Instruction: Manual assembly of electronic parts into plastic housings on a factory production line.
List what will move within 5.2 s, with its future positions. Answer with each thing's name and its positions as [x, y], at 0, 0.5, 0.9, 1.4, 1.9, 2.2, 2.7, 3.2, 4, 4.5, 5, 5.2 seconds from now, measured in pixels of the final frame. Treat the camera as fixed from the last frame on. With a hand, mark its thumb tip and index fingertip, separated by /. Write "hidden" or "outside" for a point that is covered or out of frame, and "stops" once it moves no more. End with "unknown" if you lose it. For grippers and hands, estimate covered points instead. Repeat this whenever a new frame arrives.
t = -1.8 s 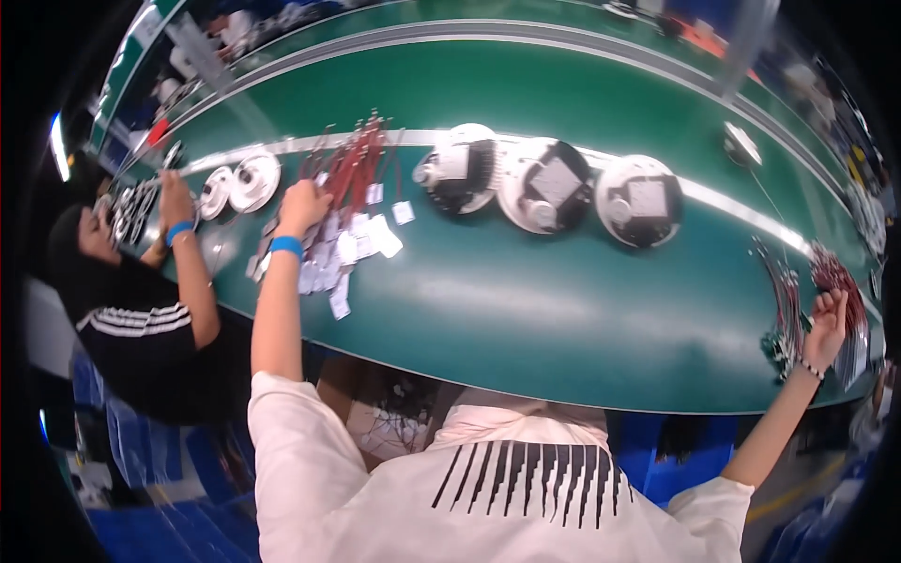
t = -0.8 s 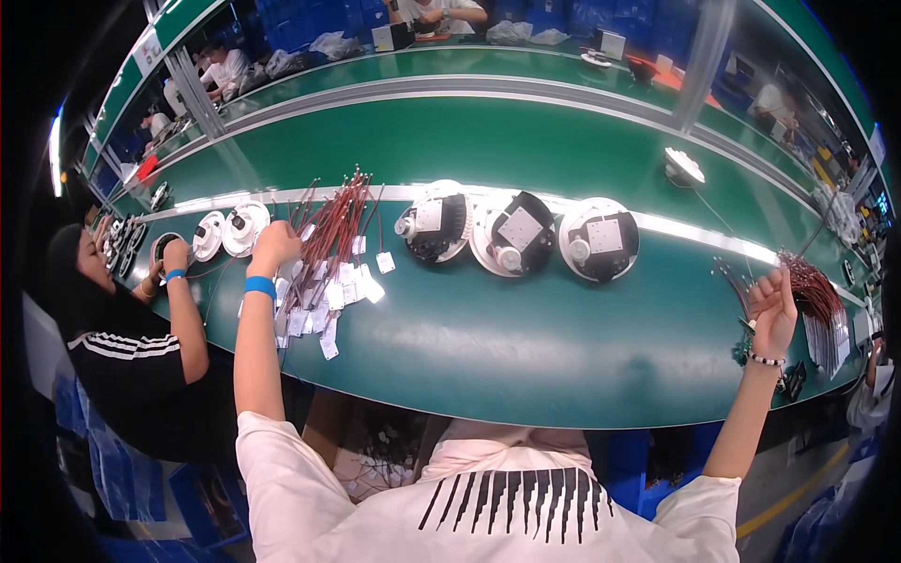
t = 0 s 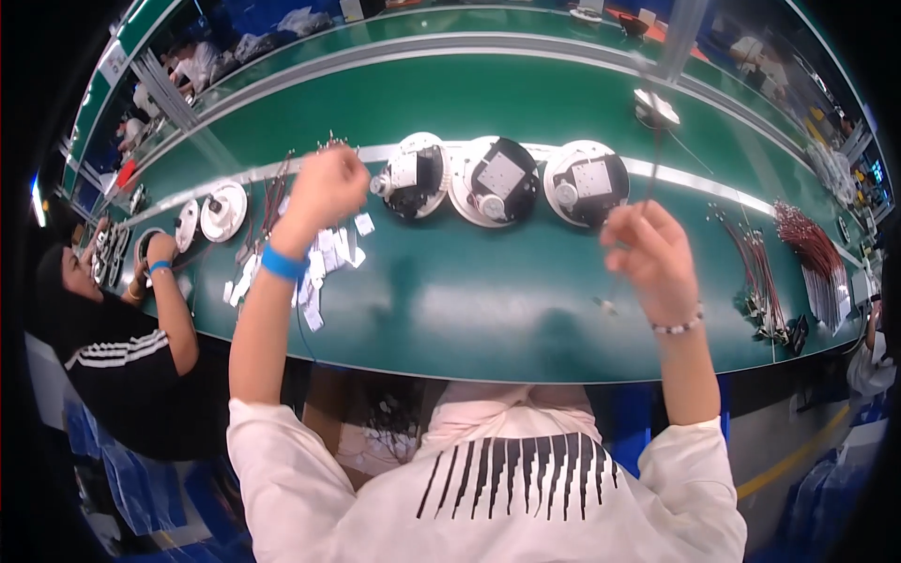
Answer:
round white and black plastic housing with motor: [656, 108] [656, 108] [656, 108] [656, 108] [656, 108] [656, 108] [656, 108] [656, 108] [656, 108] [656, 108] [560, 80] [583, 54]
red and black wire with small green circuit board: [646, 204] [635, 214] [622, 213] [629, 206] [617, 199] [613, 205] [593, 213] [614, 230] [559, 220] [637, 243] [674, 249] [676, 247]
red wire with white square plate: hidden hidden hidden hidden hidden hidden hidden [269, 140] [568, 232] [642, 251] [676, 251] [676, 249]
red and black wire with small green circuit board: hidden hidden hidden hidden [238, 281] [245, 263] [247, 300] stops
left hand: [335, 142]/[332, 145] [279, 192]/[282, 191] [232, 217]/[238, 214] [263, 211]/[271, 207] [245, 209]/[251, 202] [285, 206]/[291, 210] [367, 195]/[351, 194] [279, 114]/[288, 119] [556, 234]/[552, 200] [576, 92]/[572, 87] [541, 94]/[541, 93] [543, 65]/[540, 56]
right hand: [652, 220]/[637, 216] [638, 229]/[629, 230] [622, 230]/[616, 232] [630, 233]/[621, 233] [620, 228]/[613, 228] [614, 231]/[606, 228] [599, 235]/[594, 238] [614, 251]/[610, 252] [578, 267]/[572, 256] [649, 274]/[637, 273] [680, 265]/[679, 260] [682, 264]/[686, 252]

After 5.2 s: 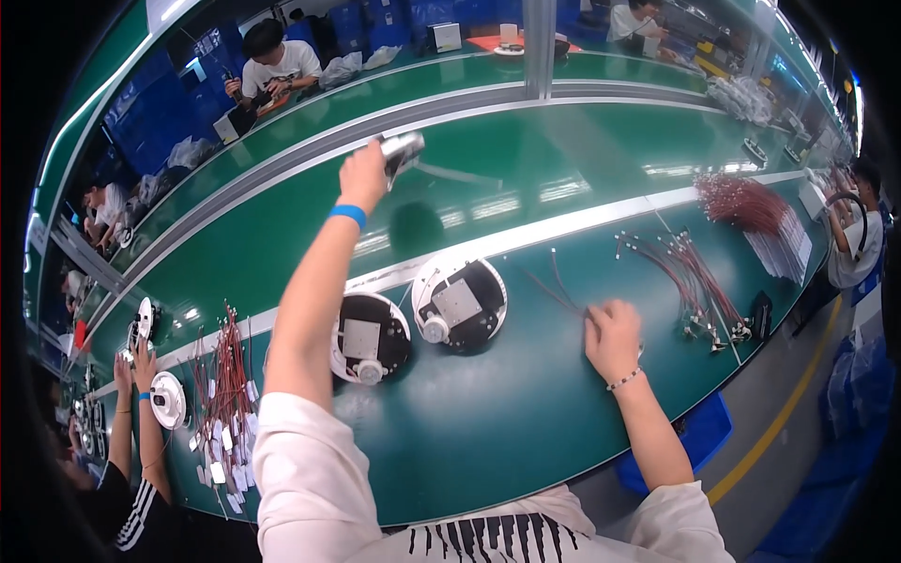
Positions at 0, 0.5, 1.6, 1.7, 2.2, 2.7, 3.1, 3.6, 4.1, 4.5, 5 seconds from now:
round white and black plastic housing with motor: [397, 152] [418, 377] [422, 468] [430, 461] [430, 452] [431, 454] [430, 454] [437, 455] [432, 450] [457, 446] [465, 449]
red and black wire with small green circuit board: [580, 310] hidden [576, 336] stops
red wire with white square plate: [580, 314] hidden [575, 350] stops
left hand: [380, 162]/[374, 153] [391, 389]/[387, 370] [419, 462]/[413, 452] [421, 463]/[413, 452] [423, 462]/[416, 450] [396, 436]/[413, 422] [398, 429]/[407, 424] [405, 437]/[414, 428] [414, 425]/[422, 410] [424, 426]/[432, 428] [351, 397]/[361, 401]
right hand: [594, 321]/[594, 307] [479, 375]/[465, 310] [411, 449]/[405, 442] [423, 447]/[420, 440] [437, 433]/[439, 427] [420, 434]/[423, 429] [406, 419]/[402, 413] [422, 432]/[418, 423] [413, 425]/[396, 414] [410, 405]/[427, 406] [439, 406]/[457, 405]

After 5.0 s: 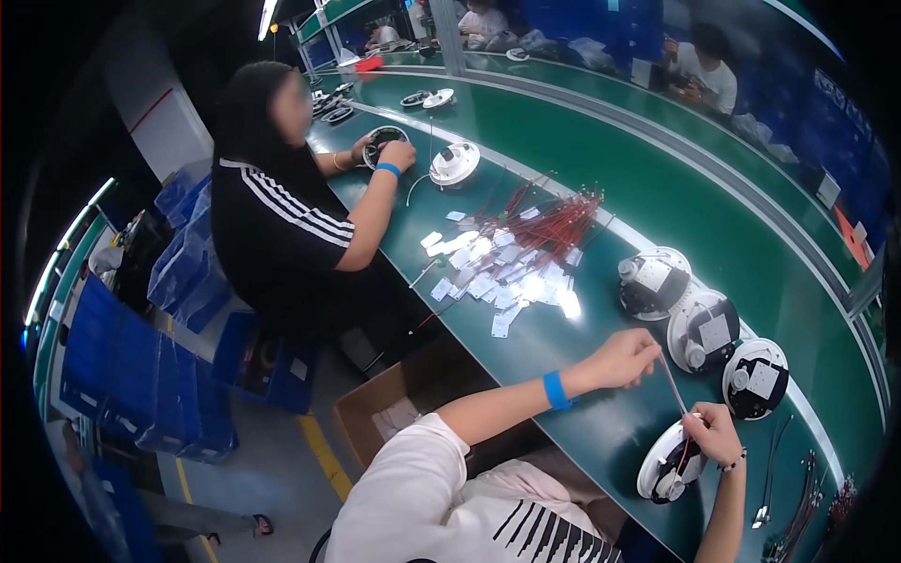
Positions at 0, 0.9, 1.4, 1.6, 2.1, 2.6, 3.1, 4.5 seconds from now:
round white and black plastic housing with motor: [673, 460] [656, 456] [667, 455] [664, 457] [656, 440] [657, 447] [663, 450] [665, 443]
red and black wire with small green circuit board: [770, 476] [770, 476] [770, 476] [770, 476] [771, 455] [771, 439] [791, 433] [725, 421]
red wire with white square plate: [769, 481] [769, 481] [769, 481] [769, 481] [770, 460] [771, 442] [791, 436] [727, 425]
left hand: [660, 348]/[653, 358] [701, 385]/[689, 397] [712, 379]/[701, 397] [702, 406]/[688, 418] [688, 396]/[688, 405] [689, 394]/[686, 405] [693, 393]/[691, 406] [684, 372]/[687, 382]
right hand: [687, 419]/[689, 431] [683, 423]/[682, 422] [690, 429]/[688, 425] [692, 425]/[687, 427] [777, 435]/[773, 438] [770, 446]/[778, 440] [785, 439]/[786, 436] [730, 423]/[732, 428]

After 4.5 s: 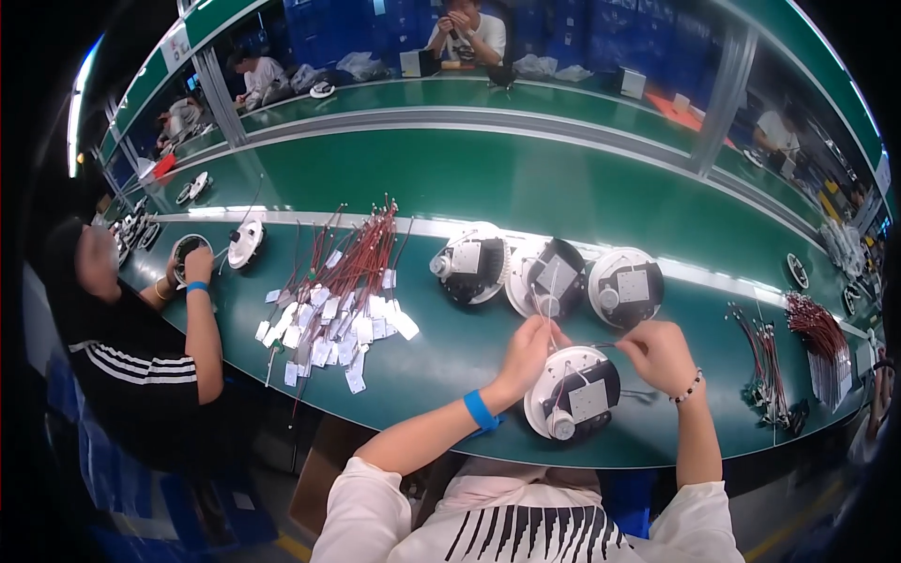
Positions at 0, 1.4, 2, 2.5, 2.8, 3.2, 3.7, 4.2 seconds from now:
round white and black plastic housing with motor: [572, 393] [577, 398] [571, 399] [594, 396] [597, 400] [603, 390] stops
red and black wire with small green circuit board: [617, 345] [570, 348] [587, 359] [598, 371] [592, 379] [598, 365] [607, 363] [618, 359]
red wire with white square plate: [619, 349] [578, 347] [590, 361] [602, 374] [597, 380] [601, 368] [614, 362] [621, 353]
left hand: [550, 324]/[558, 331] [571, 321]/[574, 336] [565, 343]/[551, 353] [570, 366]/[540, 358] [572, 367]/[547, 362] [577, 360]/[585, 349] [589, 359]/[594, 364] [575, 344]/[583, 339]
right hand: [623, 344]/[628, 345] [576, 351]/[574, 348] [593, 360]/[594, 354] [611, 377]/[610, 371] [606, 376]/[607, 373] [604, 369]/[596, 362] [613, 351]/[611, 351] [628, 342]/[633, 347]

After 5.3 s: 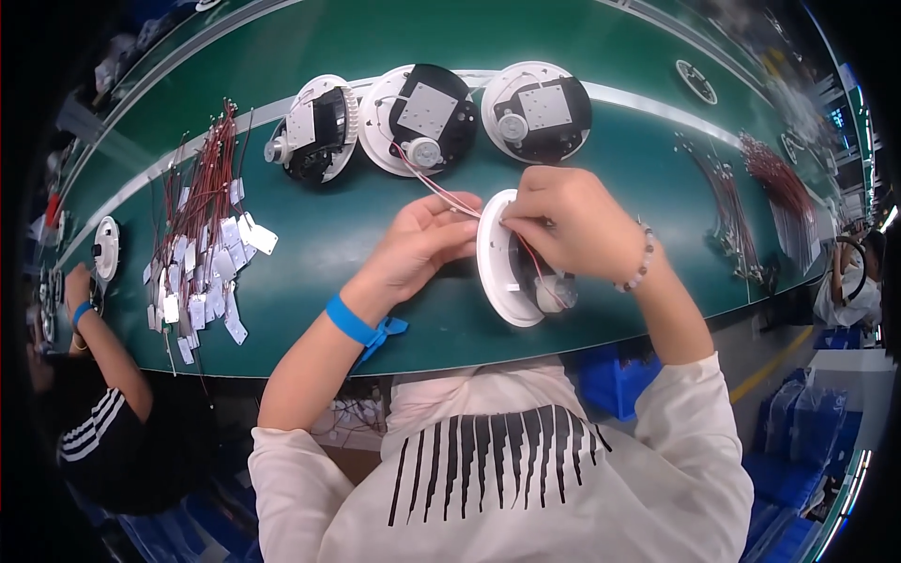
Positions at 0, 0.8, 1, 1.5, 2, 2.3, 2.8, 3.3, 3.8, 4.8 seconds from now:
round white and black plastic housing with motor: [521, 259] [524, 257] [513, 245] [530, 268] [553, 269] [505, 251] [498, 270] [496, 285] [520, 292] [514, 292]
red and black wire with small green circuit board: [510, 221] [494, 210] [495, 210] [496, 210] [497, 210] [398, 216] [457, 230] [443, 241] [466, 267] [461, 283]
red wire with white square plate: [518, 222] [508, 212] [511, 212] [518, 211] [524, 210] [448, 214] [523, 252] [521, 281] [519, 290] [495, 286]
left hand: [473, 223]/[480, 202] [483, 218]/[487, 206] [467, 208]/[473, 199] [505, 222]/[510, 224] [468, 228]/[471, 230] [306, 222]/[311, 227] [393, 220]/[409, 199] [431, 249]/[454, 225] [461, 275]/[481, 248] [438, 274]/[426, 258]
right hand: [524, 221]/[521, 217] [509, 215]/[504, 199] [490, 194]/[475, 168] [527, 223]/[520, 205] [542, 217]/[540, 209] [523, 191]/[523, 199] [543, 209]/[533, 189] [551, 306]/[554, 277] [559, 307]/[547, 289] [541, 294]/[525, 285]

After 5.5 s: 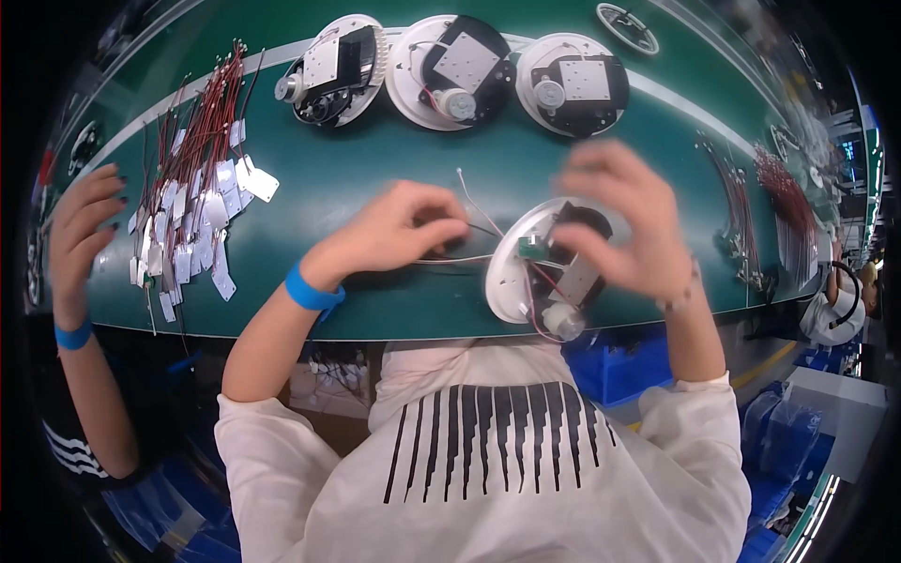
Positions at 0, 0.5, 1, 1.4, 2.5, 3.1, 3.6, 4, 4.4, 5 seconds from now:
round white and black plastic housing with motor: [549, 265] [553, 255] [568, 263] [335, 212] [122, 161] stops
red and black wire with small green circuit board: [486, 239] [422, 195] hidden hidden hidden hidden hidden hidden hidden hidden
red wire with white square plate: [486, 256] [428, 204] hidden hidden hidden hidden hidden hidden hidden hidden
red wire with white square plate: hidden hidden hidden hidden hidden [214, 123] [403, 162] [398, 176] [434, 224] [450, 245]
red and black wire with small green circuit board: hidden hidden hidden hidden hidden hidden hidden hidden [753, 52] [135, 163]
left hand: [457, 230]/[456, 235] [282, 205]/[289, 181] [555, 220]/[534, 223] [326, 208]/[325, 205] [218, 100]/[210, 105] [176, 105]/[189, 106] [405, 135]/[412, 147] [394, 182]/[408, 195] [429, 232]/[438, 245] [453, 254]/[465, 242]
right hand: [567, 230]/[567, 203] [568, 184]/[562, 198] [575, 190]/[566, 210] [542, 251]/[523, 226] unknown

